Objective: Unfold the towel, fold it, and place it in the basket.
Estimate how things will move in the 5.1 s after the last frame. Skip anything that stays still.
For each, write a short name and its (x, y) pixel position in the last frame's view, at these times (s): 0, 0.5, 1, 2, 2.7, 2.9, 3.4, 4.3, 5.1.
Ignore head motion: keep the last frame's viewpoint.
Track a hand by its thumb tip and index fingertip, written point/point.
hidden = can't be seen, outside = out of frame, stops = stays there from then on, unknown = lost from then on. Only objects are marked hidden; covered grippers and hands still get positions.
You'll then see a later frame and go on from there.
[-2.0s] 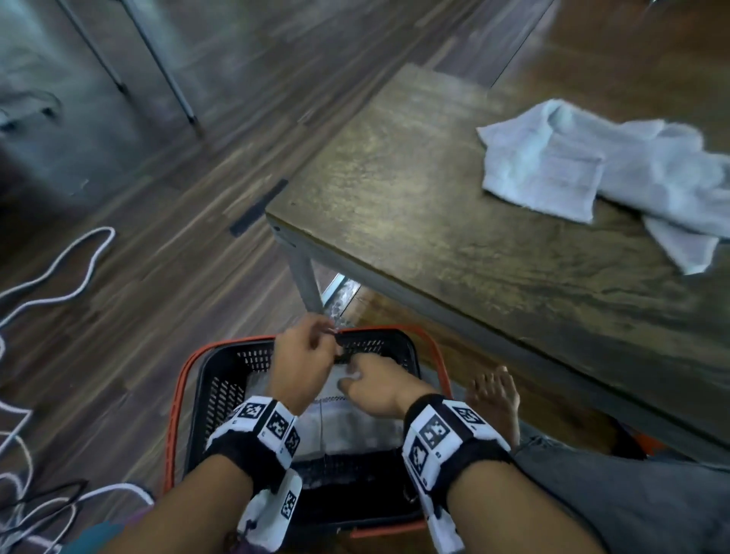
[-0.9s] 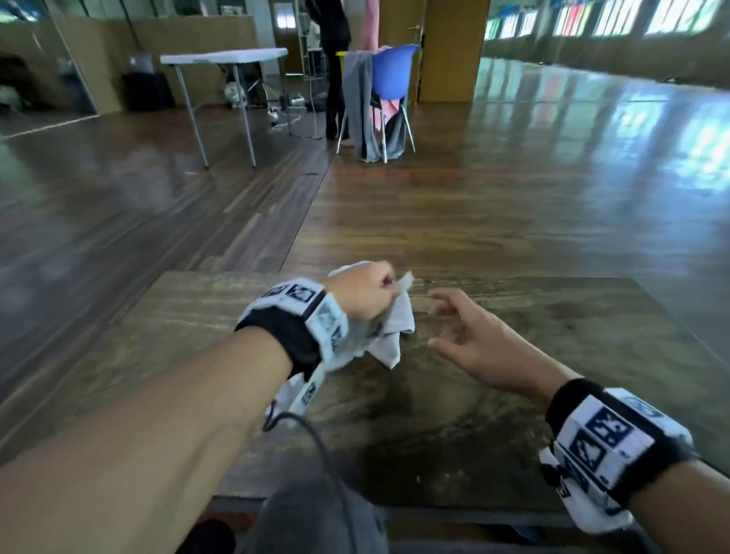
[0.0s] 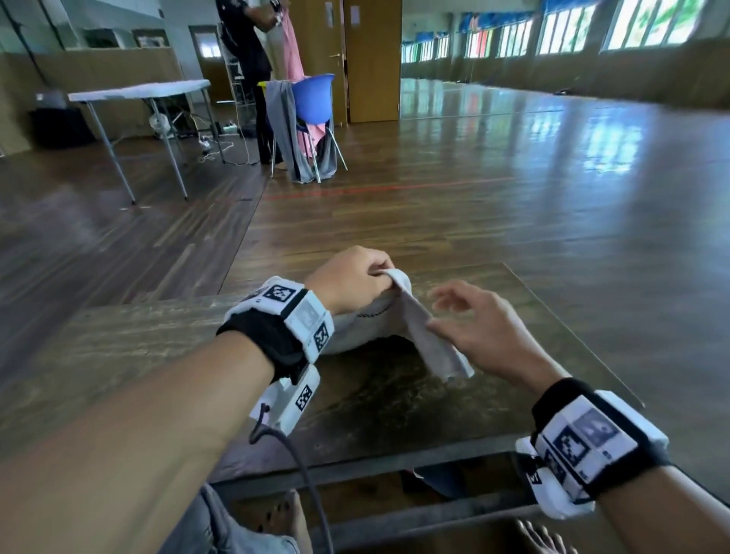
white towel with checkered stripe: (394, 320) (406, 337) (369, 300) (358, 411) (370, 219) (363, 229) (366, 283) (396, 409) (389, 390)
left hand: (389, 274)/(394, 285) (394, 281)/(382, 293) (317, 254)/(279, 283) (329, 373)/(315, 386) (292, 202)/(299, 215) (290, 208)/(303, 206) (283, 281)/(288, 284) (289, 394)/(286, 402) (310, 300)/(307, 305)
right hand: (428, 323)/(429, 300) (443, 305)/(427, 292) (473, 248)/(475, 262) (373, 367)/(377, 377) (443, 187)/(443, 201) (442, 199)/(423, 200) (433, 270)/(425, 273) (505, 372)/(510, 396) (438, 295)/(443, 299)

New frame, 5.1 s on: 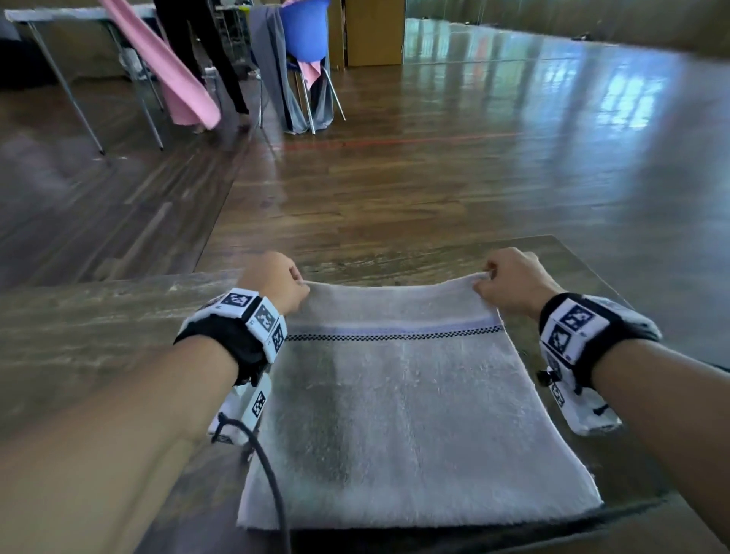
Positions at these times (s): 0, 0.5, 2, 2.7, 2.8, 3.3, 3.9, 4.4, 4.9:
white towel with checkered stripe: (411, 406) (410, 405) (426, 429) (404, 371) (405, 372) (410, 292) (414, 326) (416, 328) (418, 340)
left hand: (305, 286)/(301, 294) (311, 312)/(303, 308) (245, 450)/(252, 439) (297, 326)/(302, 335) (298, 328)/(304, 340) (276, 258)/(290, 238) (314, 338)/(285, 354) (289, 342)/(272, 348) (398, 369)/(376, 369)
right hand: (482, 282)/(490, 288) (467, 296)/(465, 296) (597, 433)/(602, 440) (494, 316)/(495, 320) (494, 321)/(495, 324) (537, 246)/(527, 230) (528, 344)/(556, 366) (548, 350)/(587, 365) (480, 368)/(476, 367)

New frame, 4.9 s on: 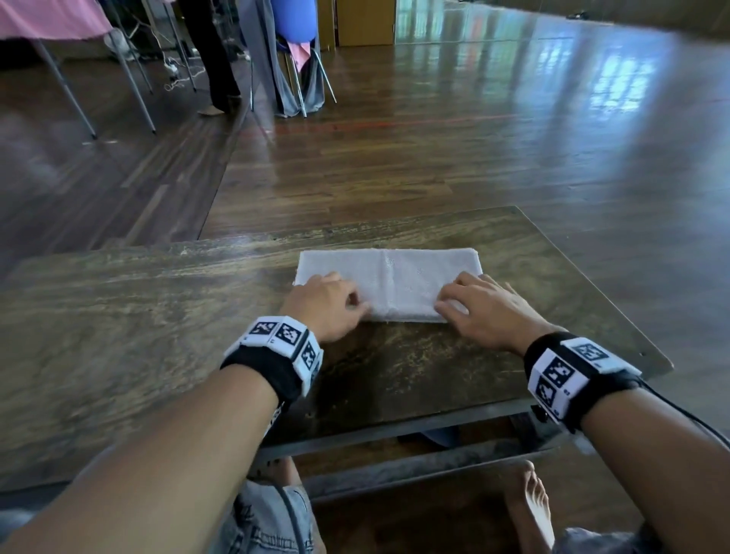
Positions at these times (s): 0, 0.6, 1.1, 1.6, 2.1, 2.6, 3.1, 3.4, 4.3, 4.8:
white towel with checkered stripe: (388, 283) (407, 336) (408, 340) (405, 340) (410, 327) (411, 338) (428, 341) (431, 347) (426, 335) (421, 352)
left hand: (372, 305)/(355, 308) (400, 336)/(390, 301) (389, 337)/(370, 301) (371, 336)/(348, 299) (368, 335)/(339, 340) (335, 374)/(367, 347) (387, 351)/(379, 379) (393, 332)/(365, 358) (389, 311)/(369, 328) (414, 339)/(405, 334)
right hand: (436, 303)/(434, 305) (404, 344)/(395, 309) (413, 347)/(430, 298) (446, 337)/(481, 295) (415, 376)/(404, 345) (450, 423)/(421, 368) (465, 331)/(488, 364) (467, 337)/(487, 361) (455, 304)/(453, 284) (461, 324)/(478, 341)

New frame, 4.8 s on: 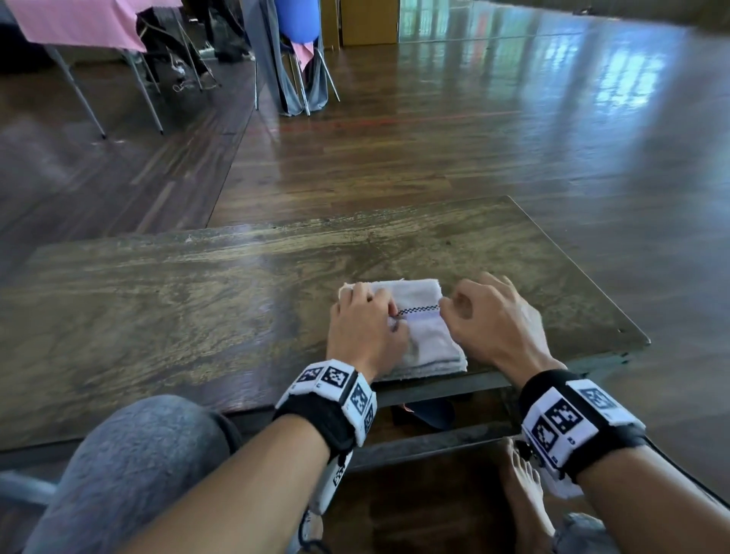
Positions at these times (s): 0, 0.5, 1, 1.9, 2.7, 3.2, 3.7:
white towel with checkered stripe: (408, 327) (405, 328) (404, 330) (306, 233) outside outside outside
left hand: (402, 315)/(394, 311) (397, 314)/(386, 294) (378, 309)/(365, 278) (284, 192)/(271, 183) outside outside outside
right hand: (445, 300)/(462, 317) (413, 323)/(425, 285) (423, 325)/(439, 292) (320, 197)/(414, 162) outside (119, 549)/(129, 480) outside/(146, 535)

